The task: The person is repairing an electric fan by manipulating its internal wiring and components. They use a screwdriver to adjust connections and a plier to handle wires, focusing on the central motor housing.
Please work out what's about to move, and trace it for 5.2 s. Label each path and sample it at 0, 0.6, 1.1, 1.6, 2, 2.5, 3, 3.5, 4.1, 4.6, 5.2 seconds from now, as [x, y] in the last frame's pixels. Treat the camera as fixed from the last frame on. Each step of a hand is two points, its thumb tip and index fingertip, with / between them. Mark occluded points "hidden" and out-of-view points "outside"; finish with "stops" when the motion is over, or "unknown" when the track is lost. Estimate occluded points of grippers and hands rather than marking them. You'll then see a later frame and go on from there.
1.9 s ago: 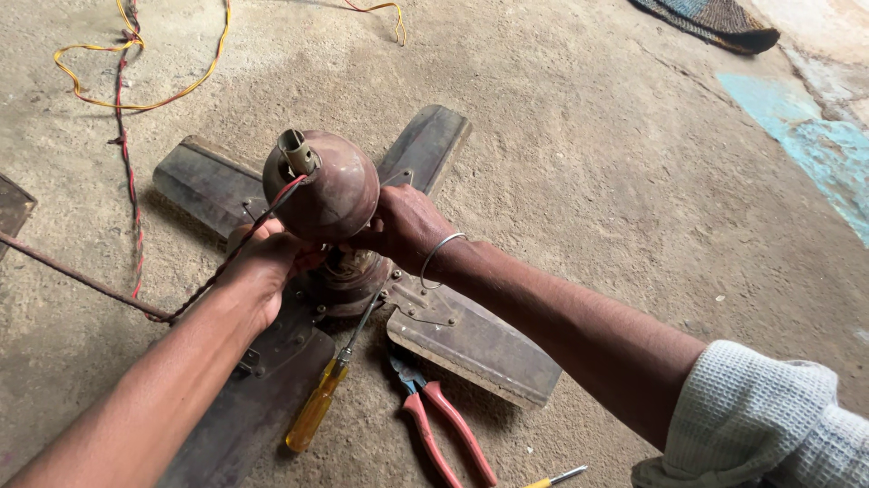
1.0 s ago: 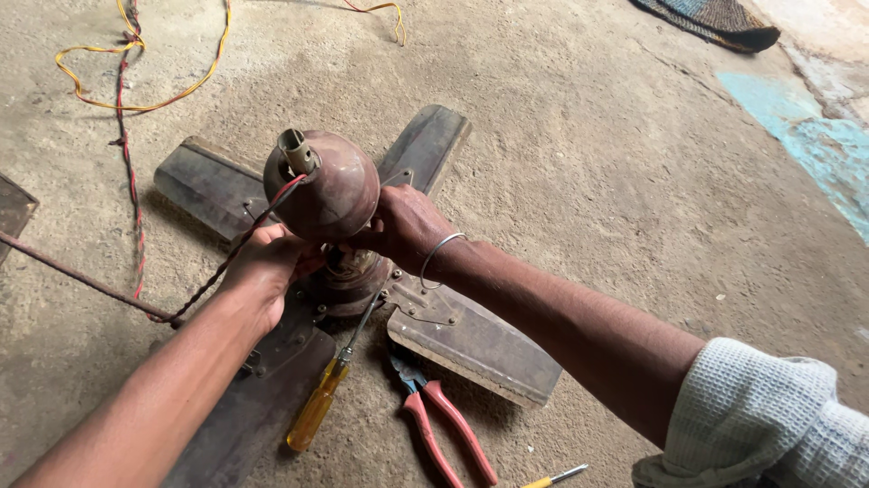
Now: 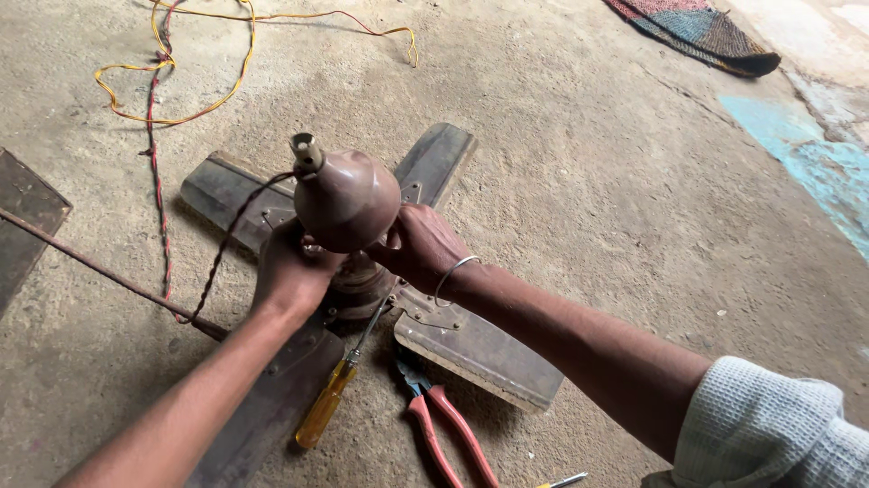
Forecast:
left hand: [350, 237]/[335, 232] [339, 241]/[315, 243] [359, 259]/[345, 261] [349, 266]/[345, 260] [354, 271]/[347, 262] [355, 275]/[345, 270] [350, 273]/[335, 287] [348, 270]/[349, 276] stops
right hand: [370, 250]/[401, 250] [366, 256]/[367, 247] [354, 275]/[351, 259] [366, 275]/[366, 267] [360, 276]/[362, 267] [356, 280]/[362, 284] [363, 285]/[366, 286] [367, 274]/[366, 280] [363, 269]/[363, 269] stops

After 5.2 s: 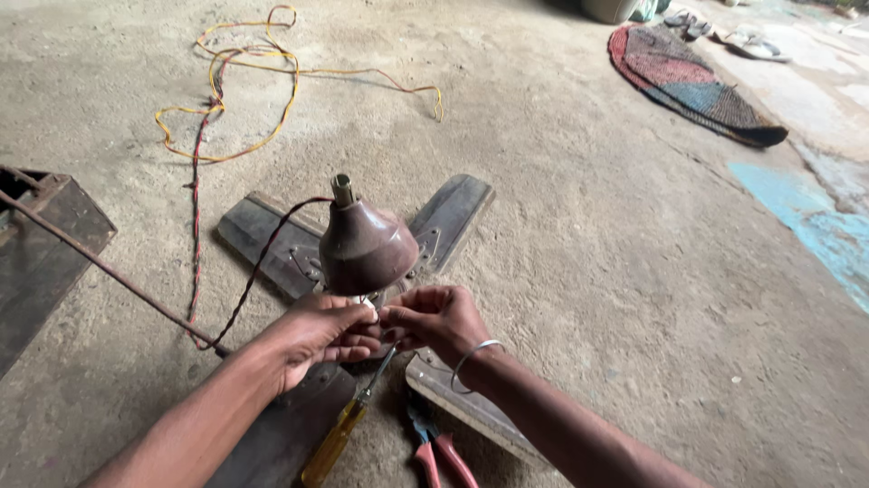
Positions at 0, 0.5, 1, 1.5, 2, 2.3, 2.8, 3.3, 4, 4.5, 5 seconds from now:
brown bell-shaped fan canopy: [367, 249] [367, 249] [367, 249] [367, 249] [367, 249] [367, 249] [366, 252] [361, 259] [351, 263] stops
left hand: [373, 310]/[374, 323] [372, 315]/[379, 326] [373, 308]/[377, 323] [368, 307]/[371, 321] [357, 313]/[356, 318] [351, 312]/[346, 322] [364, 319]/[356, 315] [358, 307]/[340, 311] [358, 292]/[355, 311] [363, 290]/[351, 298] [362, 290]/[349, 298]
right hand: [387, 310]/[386, 314] [387, 321]/[381, 315] [388, 322]/[388, 315] [387, 318]/[384, 314] [399, 322]/[397, 309] [401, 314]/[396, 294] [382, 303]/[375, 288] [378, 288]/[389, 293] [387, 307]/[378, 271] [382, 303]/[375, 275] [381, 304]/[377, 282]

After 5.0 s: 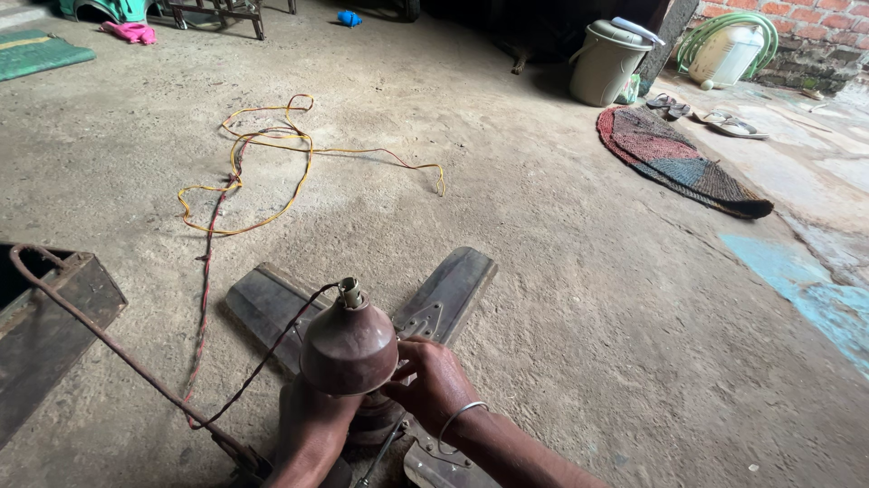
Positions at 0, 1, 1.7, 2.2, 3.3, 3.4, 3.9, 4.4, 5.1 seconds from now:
brown bell-shaped fan canopy: [349, 348] [350, 350] [351, 347] [351, 343] [351, 351] [353, 345] [359, 342] [363, 347] [365, 337]
left hand: [361, 373]/[347, 381] [358, 374]/[361, 389] [365, 381]/[365, 392] [356, 382]/[354, 396] [363, 382]/[358, 379] [364, 399]/[351, 397] [319, 340]/[320, 281] [359, 293]/[345, 293] [364, 286]/[333, 268]
right hand: [379, 391]/[376, 367] [372, 384]/[381, 366] [377, 385]/[381, 359] [379, 380]/[384, 363] [376, 387]/[382, 362] [373, 383]/[379, 349] [356, 389]/[381, 323] [352, 417]/[372, 297] [333, 394]/[369, 285]

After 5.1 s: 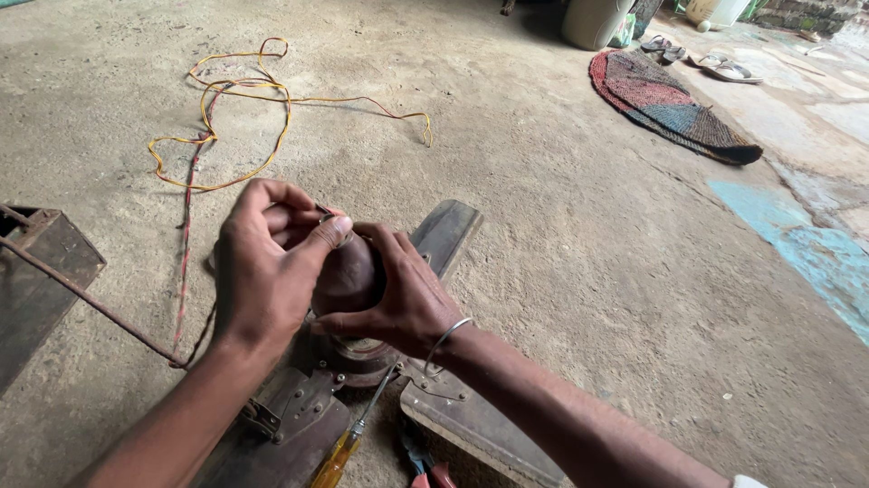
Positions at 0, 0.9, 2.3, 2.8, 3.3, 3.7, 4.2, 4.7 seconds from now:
brown bell-shaped fan canopy: [346, 272] [348, 266] [342, 254] [302, 244] [270, 256] [227, 286] [253, 324] [239, 347]
left hand: [343, 223]/[310, 205] [346, 224]/[326, 220] [314, 218]/[319, 204] [274, 215]/[264, 210] [208, 266]/[232, 264] [183, 284]/[192, 308] [243, 309]/[244, 333] [300, 389]/[293, 366]
right hand: [319, 331]/[349, 224] [321, 322]/[342, 231] [320, 303]/[349, 215] [297, 312]/[321, 168] [319, 292]/[325, 183] [341, 317]/[344, 240] [361, 335]/[364, 274] [373, 355]/[378, 293]

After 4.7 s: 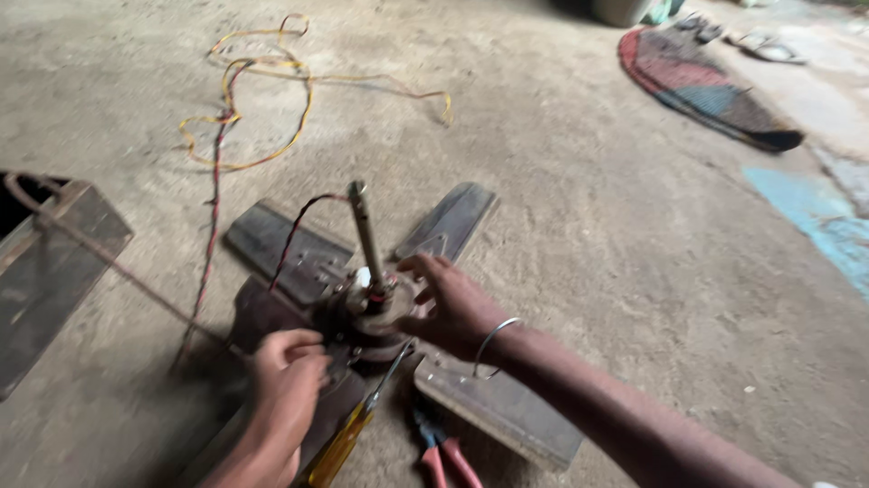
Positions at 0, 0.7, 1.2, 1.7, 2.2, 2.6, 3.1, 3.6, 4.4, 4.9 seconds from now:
yellow-handled screwdriver: [354, 426] [354, 426] [396, 366] [367, 414] [419, 404] [442, 389] [448, 371] [456, 353] [473, 341] [468, 332]
left hand: [322, 356]/[316, 335] [387, 355]/[380, 347] [391, 370]/[390, 350] [385, 356]/[390, 342] [404, 349]/[402, 351] [371, 330]/[369, 312] [368, 310]/[350, 293] [392, 306]/[382, 296] [385, 298]/[380, 275] [384, 299]/[377, 276]
right hand: [394, 326]/[400, 267] [411, 360]/[411, 348] [409, 365]/[408, 348] [403, 375]/[407, 357] [393, 384]/[402, 368] [424, 377]/[415, 366] [431, 363]/[423, 349] [435, 349]/[424, 339] [448, 330]/[433, 323] [449, 333]/[433, 314]

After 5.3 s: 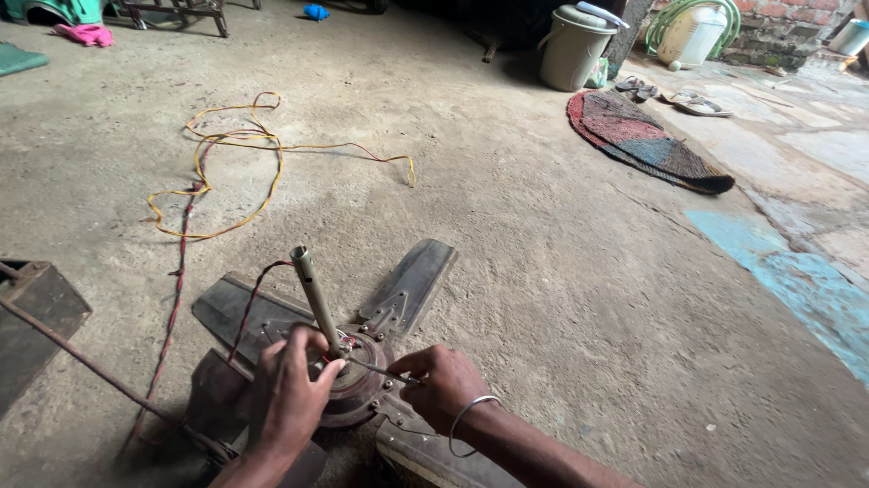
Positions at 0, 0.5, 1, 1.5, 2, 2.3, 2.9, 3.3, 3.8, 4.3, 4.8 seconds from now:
yellow-handled screwdriver: [417, 388] [415, 389] [421, 389] [423, 400] [422, 398] [423, 401] [422, 401] [428, 406] [423, 401] stops
left hand: [341, 364]/[323, 346] [344, 363]/[339, 341] [341, 367]/[339, 342] [337, 369]/[339, 340] [338, 371]/[344, 340] [343, 368]/[344, 340] [345, 370]/[347, 340] [345, 372]/[346, 336] [343, 369]/[345, 337] [342, 370]/[342, 346] [342, 371]/[341, 346]
right hand: [406, 392]/[389, 374] [405, 388]/[393, 393] [405, 386]/[395, 379] [401, 393]/[387, 392] [400, 392]/[389, 382] [394, 396]/[399, 405] [394, 393]/[387, 394] [409, 403]/[394, 393] stops

